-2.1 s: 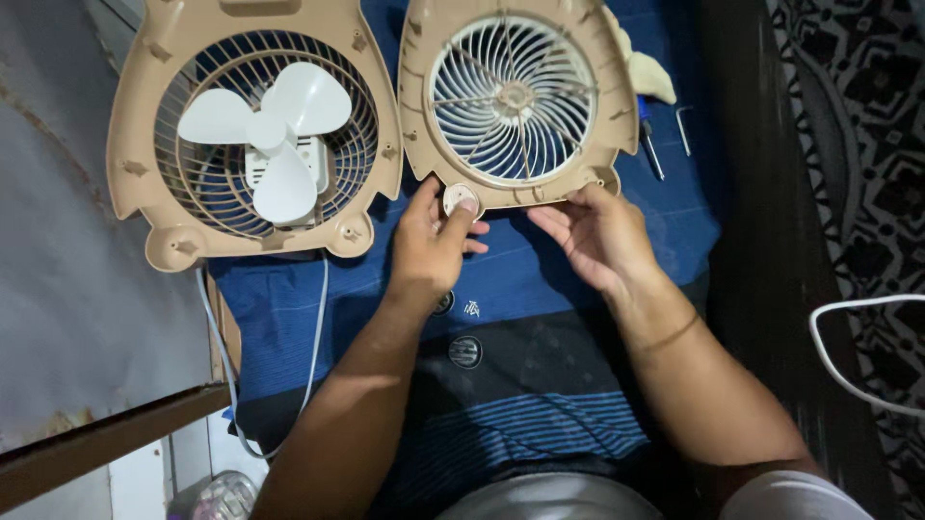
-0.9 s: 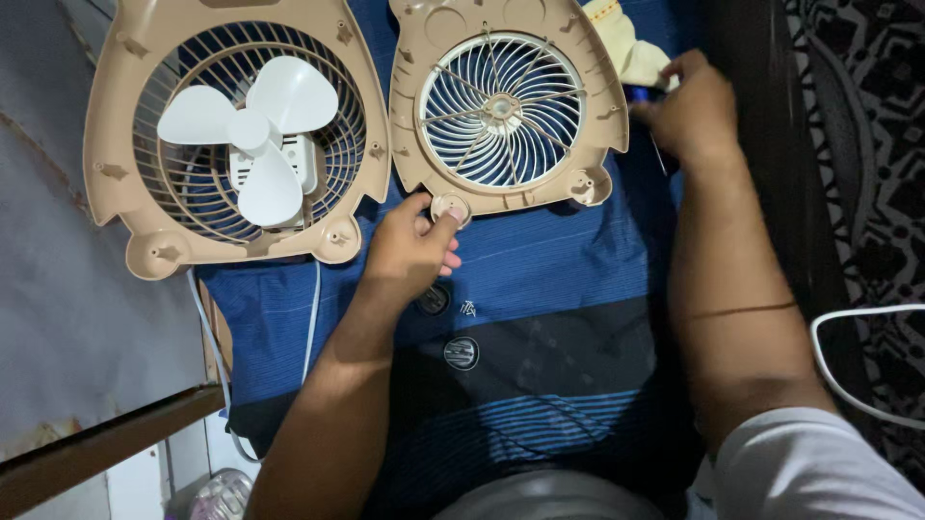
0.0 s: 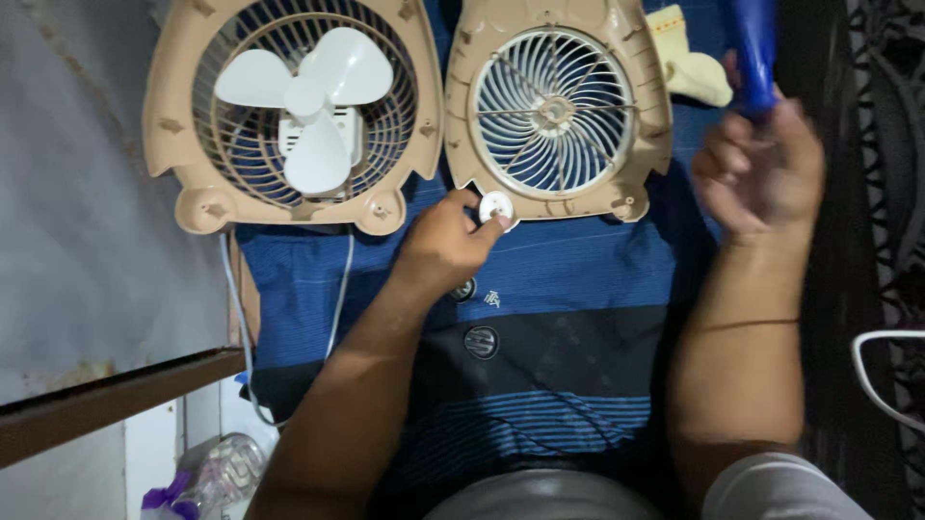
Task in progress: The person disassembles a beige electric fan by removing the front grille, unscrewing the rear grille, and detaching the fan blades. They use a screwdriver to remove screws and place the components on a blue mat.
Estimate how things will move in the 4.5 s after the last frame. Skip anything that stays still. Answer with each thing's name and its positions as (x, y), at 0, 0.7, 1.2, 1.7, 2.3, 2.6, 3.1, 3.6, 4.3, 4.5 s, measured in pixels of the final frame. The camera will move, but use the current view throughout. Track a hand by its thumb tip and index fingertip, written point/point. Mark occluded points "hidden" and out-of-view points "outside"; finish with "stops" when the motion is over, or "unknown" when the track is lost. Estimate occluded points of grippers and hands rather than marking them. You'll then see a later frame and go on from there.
beige front fan housing with spokes: (554, 110) (571, 115) (571, 115) (560, 126) (567, 127) (602, 113) (609, 117) (630, 110) (655, 131) (641, 104)
round white spiral grille: (552, 113) (569, 118) (569, 118) (559, 127) (564, 130) (597, 115) (605, 119) (632, 112) (661, 132) (648, 124)
blue-handled screwdriver: (754, 72) (739, 89) (743, 91) (773, 110) (823, 125) (822, 113) (849, 140) outside (750, 167) (723, 160)
left hand: (505, 222)/(478, 210) (523, 247)/(474, 234) (536, 252)/(532, 213) (516, 236)/(516, 227) (553, 246)/(559, 233) (556, 243)/(562, 248) (560, 244)/(559, 246) (557, 252)/(560, 255) (550, 250)/(549, 269) (539, 245)/(521, 236)
right hand: (793, 108)/(741, 69) (685, 102)/(711, 80) (693, 103)/(715, 87) (723, 105)/(755, 84) (773, 101)/(800, 95) (786, 109)/(745, 109) (794, 111)/(795, 95) (892, 108)/(839, 87) (689, 136)/(680, 104) (677, 135)/(687, 98)

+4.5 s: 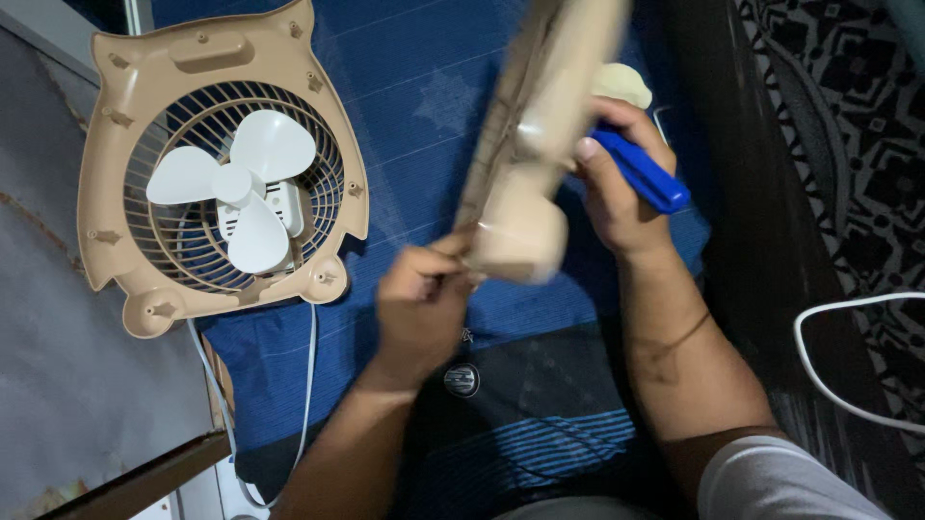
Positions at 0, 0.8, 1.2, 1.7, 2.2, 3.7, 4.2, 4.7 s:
beige front fan housing with spokes: (542, 123) (471, 115) (553, 134) (502, 128) (412, 151) (407, 166) (406, 167) (417, 166)
round white spiral grille: (555, 138) (503, 118) (552, 130) (530, 128) (450, 144) (451, 155) (452, 154) (463, 154)
blue-handled screwdriver: (624, 159) (589, 181) (681, 183) (590, 175) (522, 184) (531, 205) (569, 179) (572, 169)
round black grille cap: hidden (526, 123) (533, 128) (544, 136) (475, 144) (476, 158) (476, 161) hidden
left hand: (482, 269)/(461, 264) (446, 245)/(425, 222) (488, 273)/(488, 278) (473, 269)/(459, 250) (486, 262)/(476, 231) (463, 258)/(444, 229) (464, 263)/(443, 239) (468, 261)/(456, 238)
right hand: (583, 143)/(585, 108) (524, 167)/(551, 112) (538, 179)/(539, 151) (549, 155)/(552, 121) (474, 167)/(494, 140) (472, 186)/(477, 146) (532, 164)/(548, 120) (525, 169)/(534, 134)

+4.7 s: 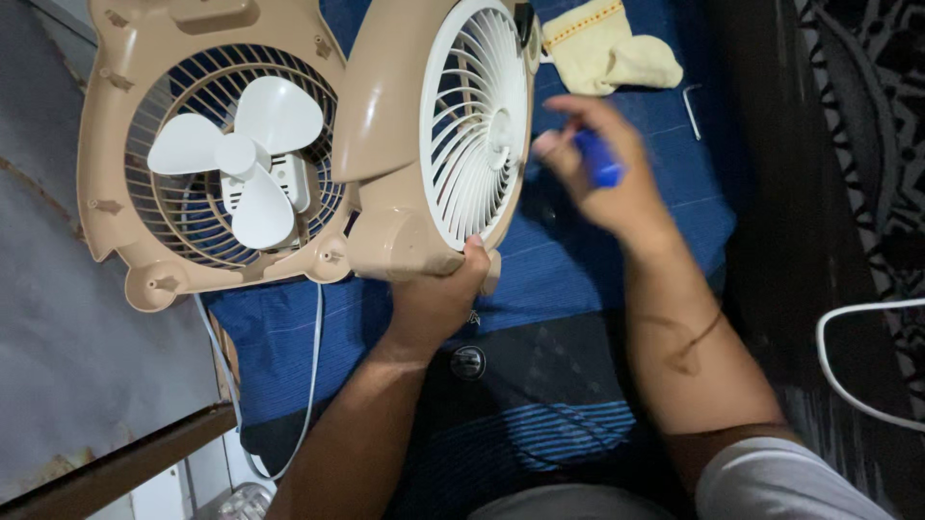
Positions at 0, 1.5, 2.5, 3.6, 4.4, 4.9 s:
beige front fan housing with spokes: (429, 142) (442, 163) (449, 150) (497, 90) (508, 105) (517, 116)
round white spiral grille: (480, 130) (552, 198) (534, 309) (525, 319) stops
blue-handled screwdriver: (593, 152) (658, 123) (556, 210) (712, 128) (758, 100) (724, 110)
left hand: (478, 246)/(466, 220) (481, 267)/(475, 201) (418, 296)/(434, 169) (487, 202)/(455, 103) (531, 212)/(511, 127) (568, 295)/(574, 263)
right hand: (543, 150)/(555, 112) (637, 91)/(573, 123) (528, 249)/(517, 231) (696, 95)/(672, 87) (772, 58)/(733, 32) (694, 73)/(713, 50)

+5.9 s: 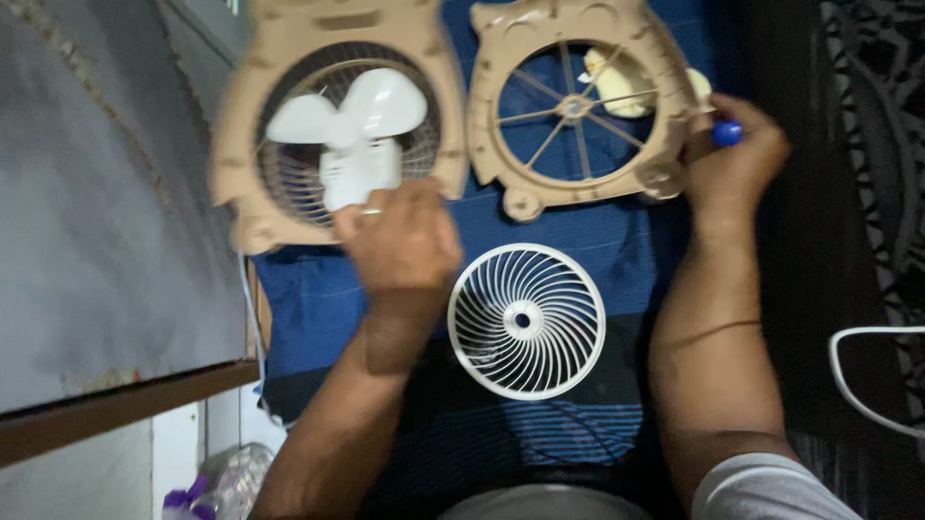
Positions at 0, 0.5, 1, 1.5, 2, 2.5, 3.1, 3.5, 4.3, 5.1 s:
beige front fan housing with spokes: (574, 107) (562, 87) stops
blue-handled screwdriver: (723, 133) (608, 178) (553, 196) (569, 181) (610, 183) (640, 146) (491, 89) (477, 87) stops
beige rear fan housing with white blades: (343, 127) (398, 142) (409, 142) (408, 112) (406, 110) (427, 109) (443, 111) (436, 105) (436, 114) (442, 113)
left hand: (437, 208)/(436, 185) (497, 232)/(489, 190) (313, 171)/(305, 143) (289, 168)/(258, 133) (315, 180)/(259, 135) (329, 184)/(282, 140) (339, 186)/(303, 140) (334, 188)/(292, 140) (335, 193)/(294, 147) (337, 192)/(300, 144)
right hand: (702, 121)/(713, 100) (568, 137)/(577, 136) (507, 172)/(528, 167) (527, 152)/(539, 144) (584, 146)/(607, 133) (603, 119)/(632, 113) (468, 90)/(501, 71) (454, 86)/(485, 61) (436, 87)/(471, 59) (445, 87)/(480, 63)

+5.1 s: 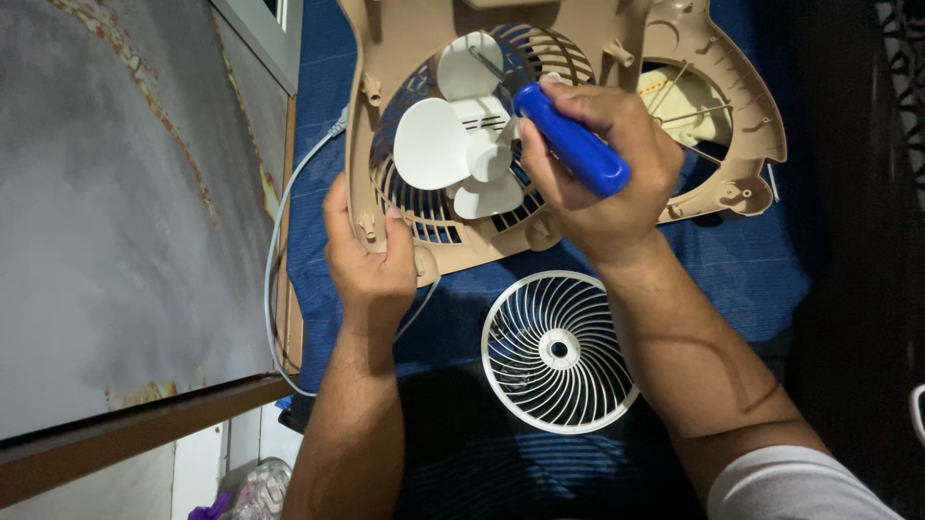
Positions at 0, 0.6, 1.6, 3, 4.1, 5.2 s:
blue-handled screwdriver: (554, 121) (562, 124) (539, 105) (552, 114) (572, 102) (567, 111)
beige rear fan housing with white blades: (487, 130) (496, 134) (459, 125) (495, 131) stops
left hand: (392, 213)/(359, 165) (401, 216)/(370, 167) (382, 212)/(336, 165) (407, 227)/(373, 176) stops
right hand: (522, 119)/(566, 99) (531, 124)/(561, 110) (547, 121)/(578, 103) (564, 137)/(594, 124) (598, 114)/(617, 114) (595, 120)/(620, 123)

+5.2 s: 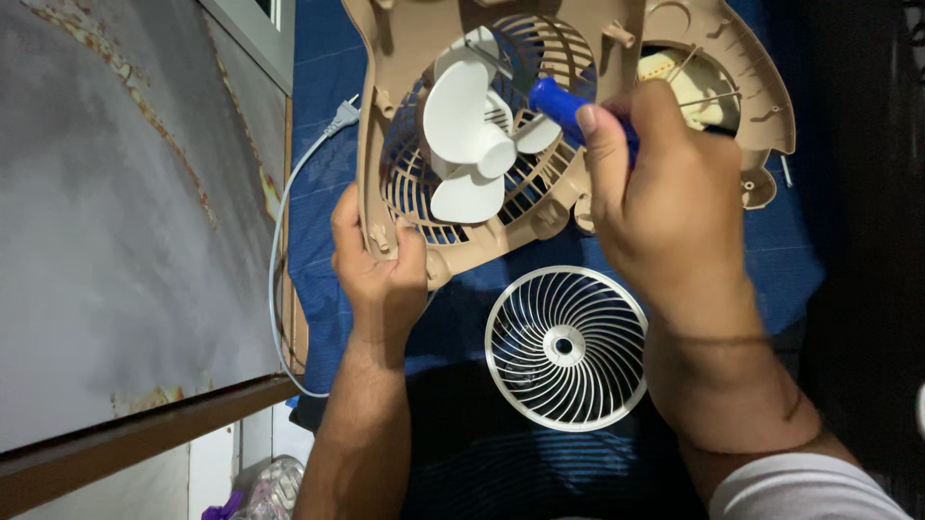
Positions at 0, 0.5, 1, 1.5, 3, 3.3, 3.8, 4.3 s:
blue-handled screwdriver: (556, 101) (568, 105) (554, 97) (558, 97) (565, 78) (569, 88) (571, 89) (563, 97)
right hand: (586, 110)/(612, 111) (601, 103)/(620, 68) (577, 105)/(616, 101) (590, 98)/(630, 48) (602, 95)/(611, 81) (613, 86)/(623, 87) (619, 78)/(636, 81) (608, 91)/(621, 85)

